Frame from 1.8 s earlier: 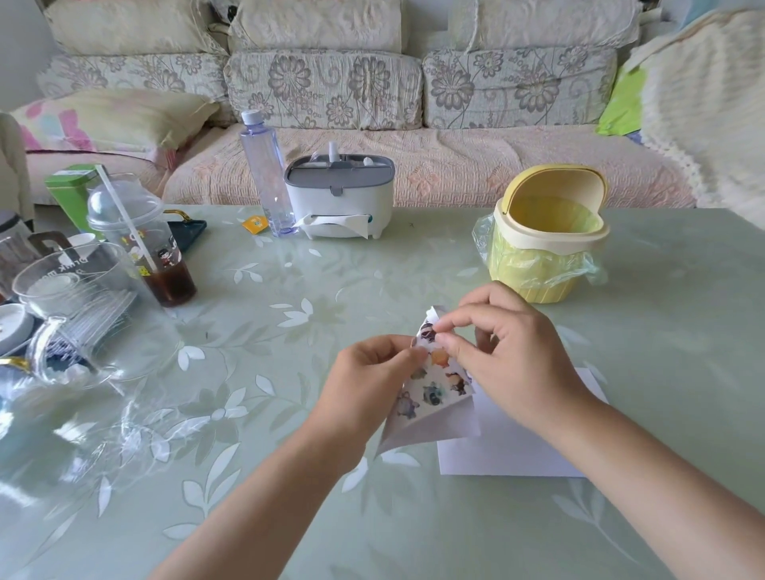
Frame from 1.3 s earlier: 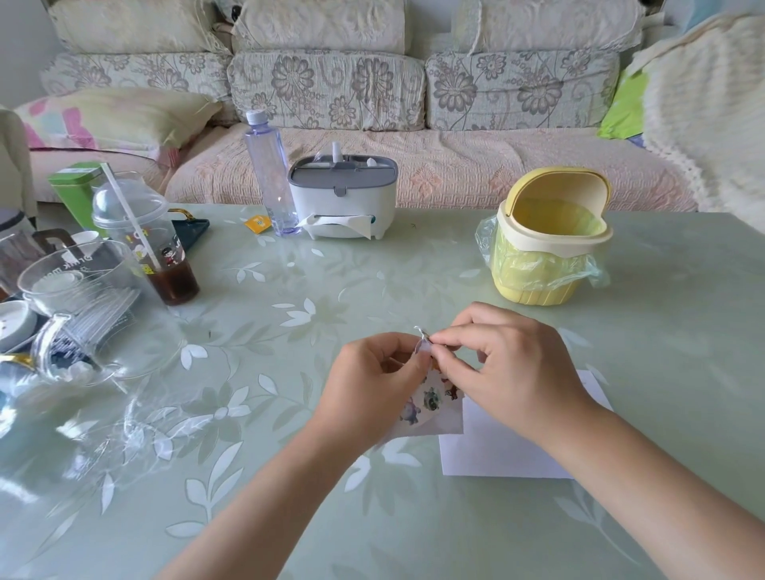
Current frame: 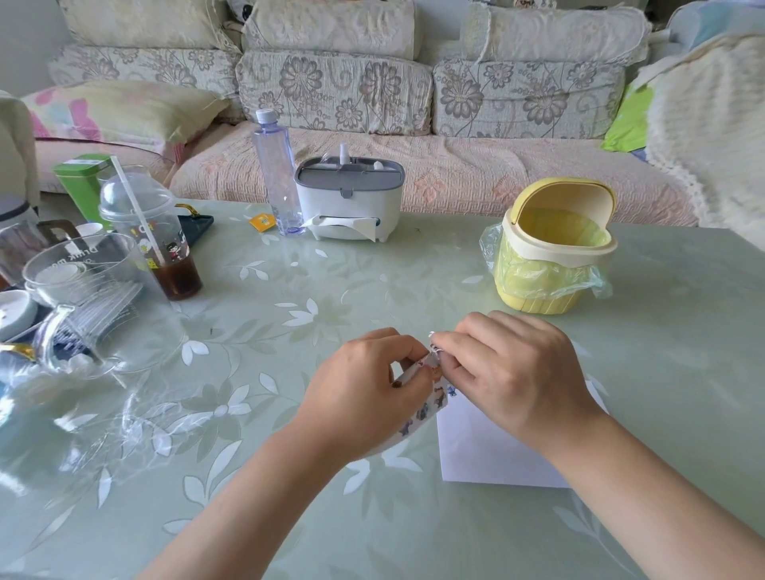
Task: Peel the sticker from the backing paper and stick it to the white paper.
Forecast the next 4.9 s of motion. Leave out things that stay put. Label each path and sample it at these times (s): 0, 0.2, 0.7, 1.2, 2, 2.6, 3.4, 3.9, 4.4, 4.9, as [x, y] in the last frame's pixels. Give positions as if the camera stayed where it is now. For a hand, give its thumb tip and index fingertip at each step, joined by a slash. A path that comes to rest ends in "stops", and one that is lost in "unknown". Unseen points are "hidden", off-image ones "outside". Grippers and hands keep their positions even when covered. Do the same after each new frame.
cartoon sticker sheet: [421, 407] [415, 412] [436, 433] [436, 391] [446, 413] [460, 425] [448, 443] [430, 447] [411, 449] [411, 449]
small dark cartoon sticker: [434, 348] [437, 349] [447, 348] [445, 339] hidden hidden hidden hidden [432, 369] [462, 364]
left hand: [427, 362]/[434, 375] [430, 365]/[431, 376] [428, 354]/[436, 342] [432, 350]/[423, 336] [432, 351]/[429, 369] [422, 363]/[426, 377] [415, 364]/[420, 377] [400, 357]/[405, 374] [411, 353]/[430, 352] [452, 360]/[457, 369]
right hand: [455, 330]/[448, 338] [457, 332]/[452, 341] [452, 345]/[436, 334] [453, 329]/[444, 344] [434, 356]/[435, 375] [436, 369]/[434, 381] [429, 375]/[428, 391] [435, 403]/[444, 410] [433, 376]/[433, 375] [471, 353]/[464, 366]

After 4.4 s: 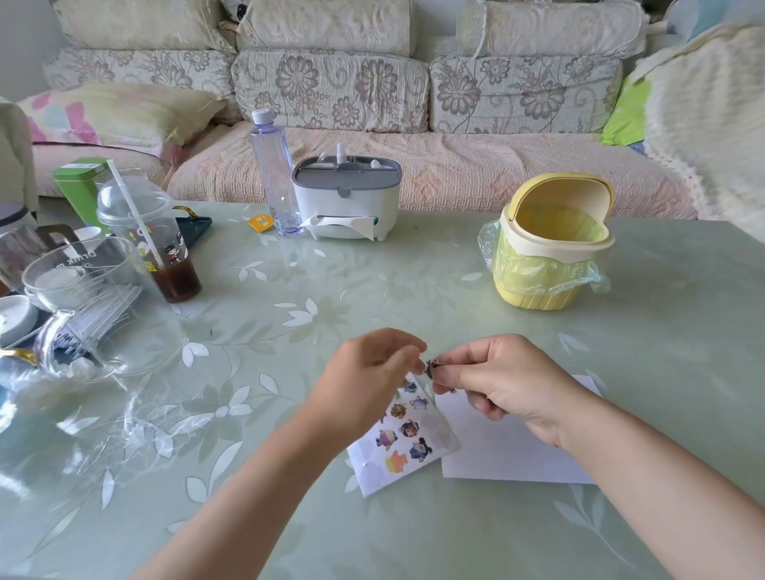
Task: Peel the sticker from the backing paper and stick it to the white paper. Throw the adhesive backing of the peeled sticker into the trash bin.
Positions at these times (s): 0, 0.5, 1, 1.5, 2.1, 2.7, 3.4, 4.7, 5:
small dark cartoon sticker: [430, 367] [461, 361] [478, 361] [487, 358] [480, 361] [481, 361] [491, 411] [512, 403] [524, 367]
left hand: [410, 351]/[428, 350] [450, 357]/[456, 366] [468, 361]/[476, 371] [478, 357]/[480, 367] [469, 361]/[472, 373] [473, 359]/[476, 374] [475, 351]/[483, 357] [502, 411]/[502, 396] [488, 362]/[503, 366]
right hand: [431, 374]/[431, 373] [469, 351]/[462, 364] [488, 357]/[489, 373] [492, 354]/[490, 366] [486, 354]/[481, 369] [494, 362]/[497, 376] [492, 342]/[485, 359] [504, 407]/[510, 416] [528, 360]/[519, 368]

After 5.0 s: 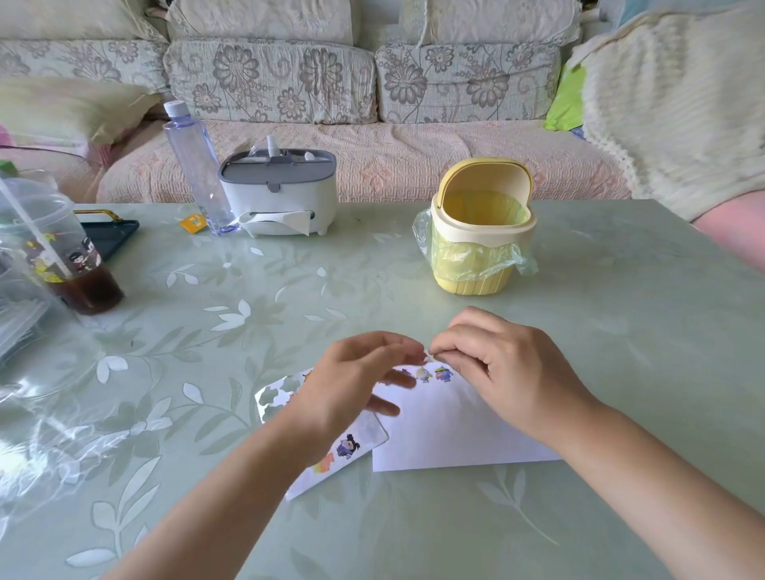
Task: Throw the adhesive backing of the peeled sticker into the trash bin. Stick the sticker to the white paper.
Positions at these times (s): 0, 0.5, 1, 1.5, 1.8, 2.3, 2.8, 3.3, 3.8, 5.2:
small dark cartoon sticker: [429, 355] [395, 334] [391, 330] [394, 331] [396, 332] [397, 342] [418, 346] [443, 337] [476, 331] hidden
left hand: [405, 352]/[421, 355] [404, 338]/[404, 336] [402, 336]/[402, 336] [399, 331]/[374, 321] [395, 346]/[403, 348] [394, 350]/[403, 363] [406, 351]/[416, 363] [434, 346]/[442, 358] [467, 337]/[464, 349] [403, 340]/[398, 346]
right hand: [442, 347]/[436, 356] [416, 340]/[410, 347] [412, 335]/[405, 342] [416, 336]/[409, 347] [415, 333]/[408, 342] [413, 344]/[408, 360] [427, 343]/[421, 358] [447, 336]/[445, 342] [478, 327]/[475, 338] [420, 335]/[419, 364]

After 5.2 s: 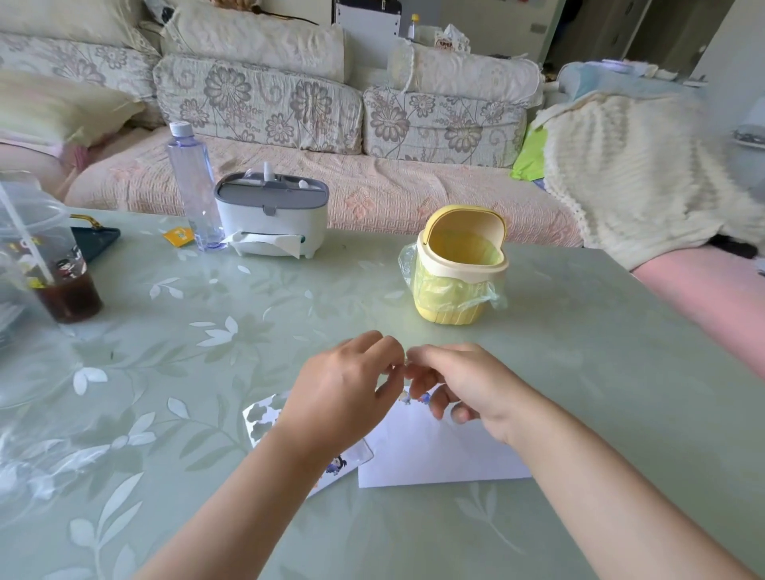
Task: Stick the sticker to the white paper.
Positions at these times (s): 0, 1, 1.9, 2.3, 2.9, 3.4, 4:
small dark cartoon sticker: hidden [397, 369] [372, 418] stops
left hand: [395, 363]/[391, 368] [387, 369]/[390, 386] [363, 432]/[366, 382] [374, 437]/[369, 385] [373, 437]/[367, 383] [371, 441]/[362, 395] [365, 444]/[364, 419]
right hand: [410, 359]/[408, 386] [397, 365]/[397, 369] [372, 407]/[381, 421] [366, 413]/[373, 418] [364, 414]/[370, 419] [371, 422]/[369, 428] [390, 429]/[373, 395]

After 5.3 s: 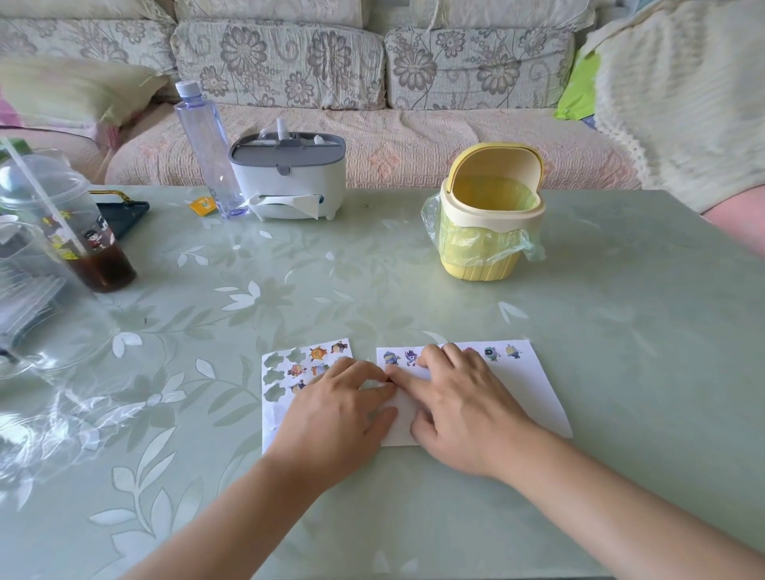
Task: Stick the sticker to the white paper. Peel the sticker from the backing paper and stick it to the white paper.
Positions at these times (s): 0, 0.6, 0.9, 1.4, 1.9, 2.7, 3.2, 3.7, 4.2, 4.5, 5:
cartoon sticker sheet: [290, 377] [290, 377] [290, 377] [290, 377] [299, 395] [335, 326] [346, 310] [353, 299] [353, 295] [340, 291] [343, 295]
left hand: [390, 406]/[391, 395] [387, 400]/[390, 376] [391, 404]/[387, 382] [297, 407]/[289, 340] [289, 418]/[287, 365] [343, 339]/[353, 355] [351, 325]/[370, 347] [368, 322]/[382, 329] [365, 321]/[377, 334] [364, 317]/[377, 329] [370, 320]/[384, 333]
right hand: [422, 408]/[399, 367] [428, 408]/[415, 398] [420, 412]/[396, 371] [323, 411]/[316, 351] [355, 402]/[315, 378] [408, 356]/[368, 312] [374, 333]/[372, 342] [380, 327]/[377, 330] [381, 322]/[381, 334] [375, 322]/[374, 327] [390, 318]/[391, 334]

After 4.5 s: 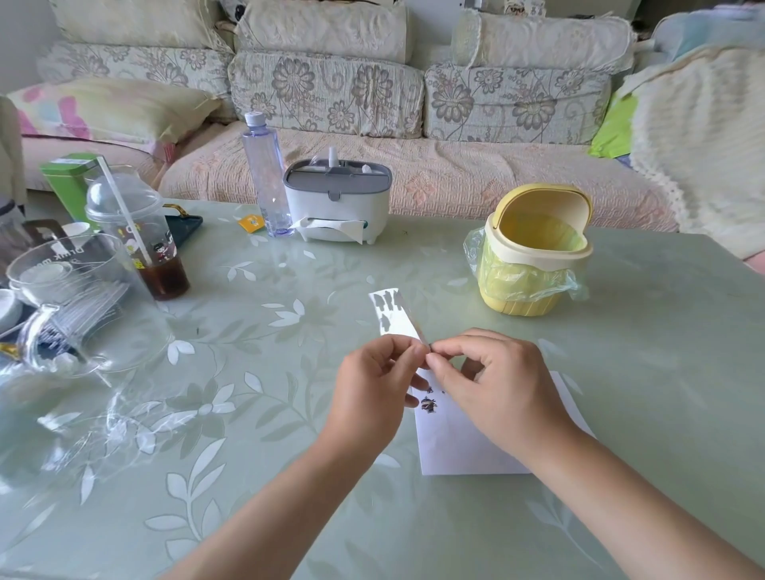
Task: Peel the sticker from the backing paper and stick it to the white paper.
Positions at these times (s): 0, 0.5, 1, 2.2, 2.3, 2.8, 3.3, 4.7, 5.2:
cartoon sticker sheet: [397, 321] [400, 325] [386, 325] [378, 325] [377, 327] [384, 322] [396, 323] [434, 398] [429, 409]
left hand: [417, 347]/[429, 360] [422, 350]/[436, 364] [420, 345]/[432, 360] [416, 345]/[429, 358] [420, 343]/[430, 359] [414, 343]/[426, 354] [427, 345]/[432, 352] [440, 375]/[439, 345] [404, 378]/[423, 349]
right hand: [431, 354]/[428, 358] [445, 351]/[444, 366] [439, 343]/[427, 343] [433, 340]/[428, 349] [434, 341]/[430, 350] [434, 340]/[434, 354] [433, 340]/[432, 347] [432, 369]/[442, 371] [426, 370]/[426, 332]

